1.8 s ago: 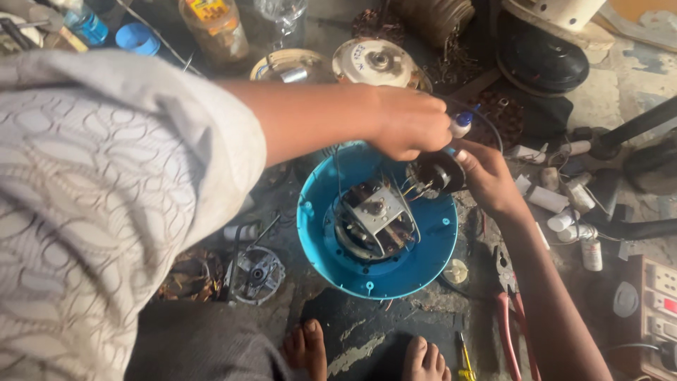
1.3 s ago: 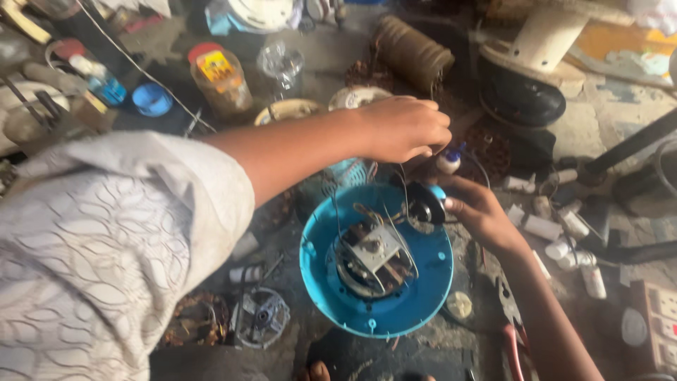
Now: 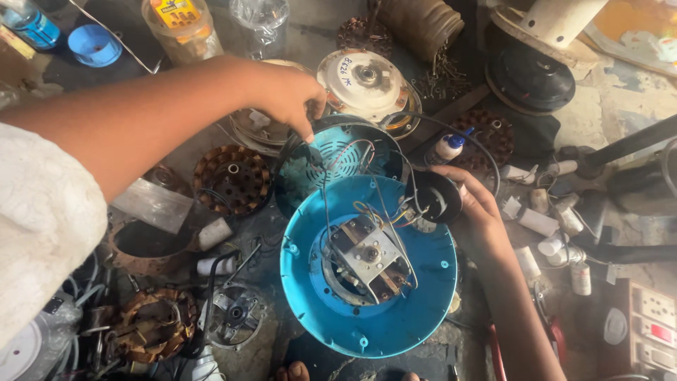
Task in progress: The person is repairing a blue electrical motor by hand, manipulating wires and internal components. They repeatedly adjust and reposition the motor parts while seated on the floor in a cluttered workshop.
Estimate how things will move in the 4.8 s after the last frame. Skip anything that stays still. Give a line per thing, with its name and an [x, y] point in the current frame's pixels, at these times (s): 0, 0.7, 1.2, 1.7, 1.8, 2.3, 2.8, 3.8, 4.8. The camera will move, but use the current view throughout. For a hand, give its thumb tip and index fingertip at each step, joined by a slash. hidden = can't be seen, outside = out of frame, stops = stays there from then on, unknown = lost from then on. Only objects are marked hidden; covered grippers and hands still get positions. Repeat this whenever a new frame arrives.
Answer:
black rotary switch with blue knob: [434, 197] [438, 195] [453, 195] [462, 219] [462, 220] [455, 219] [443, 215] [445, 220] [432, 225]
black and teal vented base cover: [338, 164] [338, 163] [338, 157] [336, 142] [337, 138] [303, 148] [235, 231] [225, 279] [225, 279]
left hand: [304, 142]/[313, 115] [298, 146]/[312, 116] [307, 148]/[319, 112] [327, 103]/[341, 77] [328, 105]/[344, 76] [316, 301]/[313, 286] [301, 350]/[291, 341] [439, 272]/[465, 160] [406, 251]/[433, 165]
right hand: [462, 189]/[437, 172] [465, 189]/[441, 172] [479, 193]/[465, 175] [490, 224]/[477, 202] [491, 222]/[478, 202] [484, 221]/[468, 204] [453, 236]/[457, 197] [444, 240]/[454, 197] [436, 245]/[448, 197]

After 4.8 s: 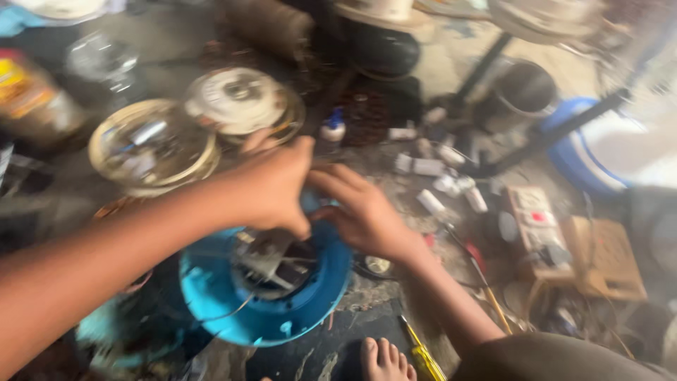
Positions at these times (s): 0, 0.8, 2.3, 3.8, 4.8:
black rotary switch with blue knob: [312, 203] [324, 200] [289, 209] [298, 203] [309, 173]
left hand: [300, 235]/[300, 149] [302, 234]/[307, 134] [307, 224]/[295, 127] [299, 232]/[303, 127] [296, 204]/[292, 107]
right hand: [321, 219]/[307, 174] [319, 222]/[308, 170] [312, 204]/[301, 171] [305, 187]/[310, 176] [403, 196]/[412, 173]

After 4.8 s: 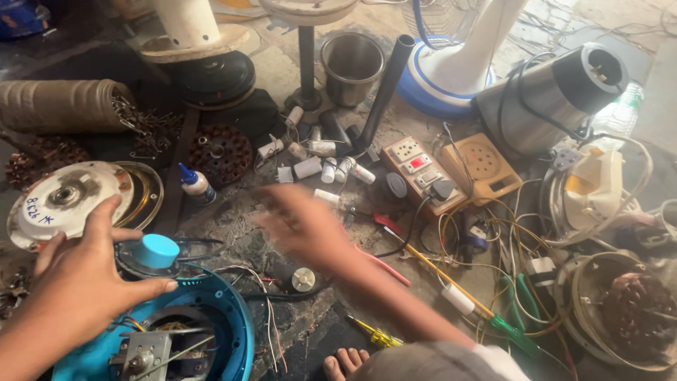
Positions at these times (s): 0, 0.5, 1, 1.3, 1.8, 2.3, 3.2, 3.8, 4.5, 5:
black rotary switch with blue knob: [151, 257] [152, 275] [152, 275] [152, 275] [131, 283] [84, 299] [89, 300] [123, 292] [176, 268] [153, 246]
left hand: [169, 288]/[108, 198] [88, 155]/[1, 117] [79, 181]/outside [138, 242]/[88, 215] [89, 319]/[79, 303] [133, 284]/[117, 278] [135, 275]/[135, 264] [146, 274]/[117, 246] [138, 315]/[122, 296] [117, 311]/[84, 276]
right hand: [261, 224]/[262, 197] [433, 204]/[428, 179] [424, 212]/[422, 193] [388, 250]/[383, 235] [161, 261]/[145, 229] [141, 269]/[116, 228] [138, 265]/[125, 228] [163, 258]/[157, 233] [194, 244]/[180, 222] [151, 208]/[151, 223]

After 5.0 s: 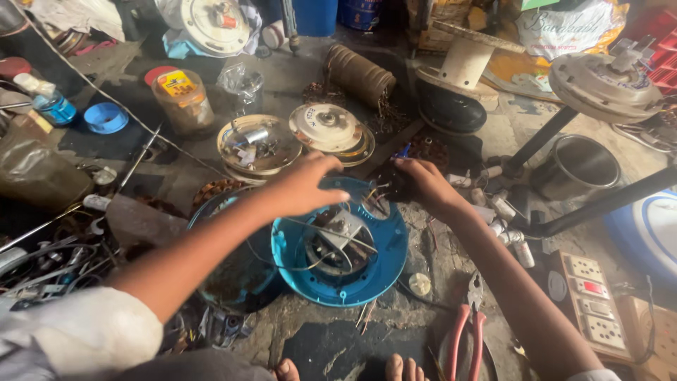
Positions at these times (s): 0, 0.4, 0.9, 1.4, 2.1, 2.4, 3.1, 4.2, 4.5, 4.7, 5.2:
black rotary switch with blue knob: [396, 181] [384, 179] [380, 174] [370, 173] [356, 153] [363, 150] [396, 151] [416, 148] [406, 145] [398, 145] [387, 148]
left hand: [347, 198]/[342, 167] [367, 219]/[359, 198] [368, 221]/[352, 203] [344, 154]/[338, 158] [351, 167]/[360, 161] [359, 168]/[361, 163] [364, 161]/[374, 154] [378, 157]/[382, 152] stops
right hand: [401, 162]/[386, 170] [377, 162]/[381, 184] [373, 161]/[374, 176] [366, 171]/[371, 168] [370, 164]/[367, 165] [385, 172]/[378, 165] [410, 201]/[407, 189] [405, 187]/[409, 181] [400, 193]/[405, 180] [397, 194]/[402, 185] [404, 197]/[406, 185]

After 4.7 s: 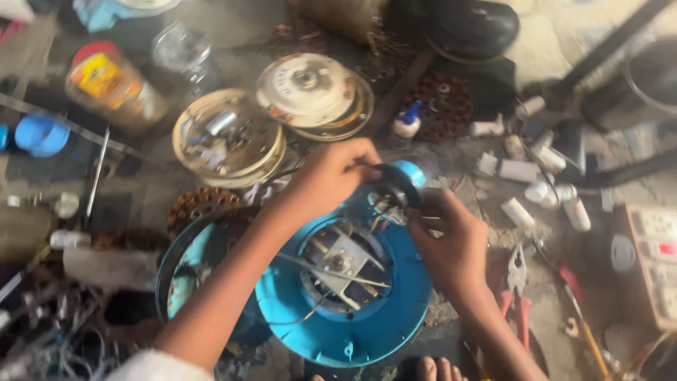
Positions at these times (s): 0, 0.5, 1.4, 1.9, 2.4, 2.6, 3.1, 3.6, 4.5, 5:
black rotary switch with blue knob: [398, 184] [410, 192] [401, 187] [403, 190] [409, 189] [409, 185] [408, 186] [411, 188] [393, 213] [401, 190]
left hand: [375, 173]/[372, 169] [377, 182]/[377, 175] [371, 185]/[370, 175] [371, 188]/[371, 176] [381, 183]/[384, 172] [384, 184]/[386, 168] [381, 192]/[385, 172] [390, 192]/[384, 175] [379, 185]/[382, 173] [382, 196]/[375, 166]
right hand: [413, 216]/[418, 200] [423, 220]/[424, 201] [417, 212]/[420, 203] [418, 216]/[423, 204] [420, 215]/[425, 196] [418, 214]/[424, 198] [418, 214]/[422, 196] [423, 216]/[422, 195] [424, 200]/[409, 185] [417, 206]/[416, 169]

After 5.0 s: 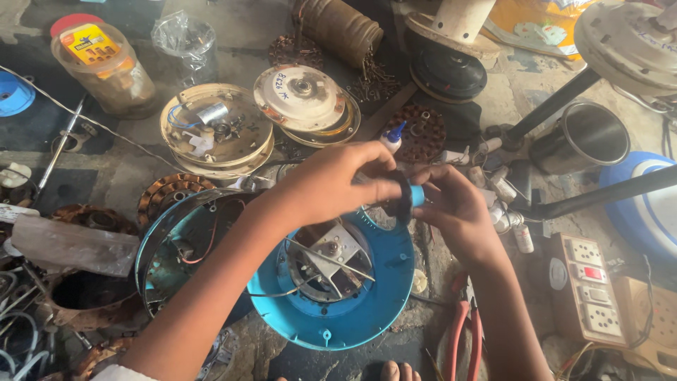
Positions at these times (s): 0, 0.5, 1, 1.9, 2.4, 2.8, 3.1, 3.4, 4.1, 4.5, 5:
black rotary switch with blue knob: [404, 197] [394, 194] [393, 191] [398, 185] [401, 183] [390, 192] [400, 193] [402, 197] [404, 199] [400, 197] [398, 195]
left hand: [393, 198]/[386, 170] [396, 211]/[381, 168] [396, 210]/[381, 166] [399, 204]/[399, 157] [402, 202]/[392, 161] [399, 210]/[384, 169] [396, 207]/[392, 172] [369, 184]/[390, 173] [365, 190]/[390, 176] [377, 192]/[384, 179] [372, 198]/[383, 182]
right hand: [413, 215]/[417, 181] [403, 208]/[396, 176] [401, 206]/[397, 176] [422, 205]/[412, 185] [403, 217]/[408, 201] [401, 223]/[412, 205] [407, 227]/[421, 208] [409, 226]/[425, 209] [412, 223]/[427, 216] [411, 221]/[424, 211] [414, 218]/[423, 215]

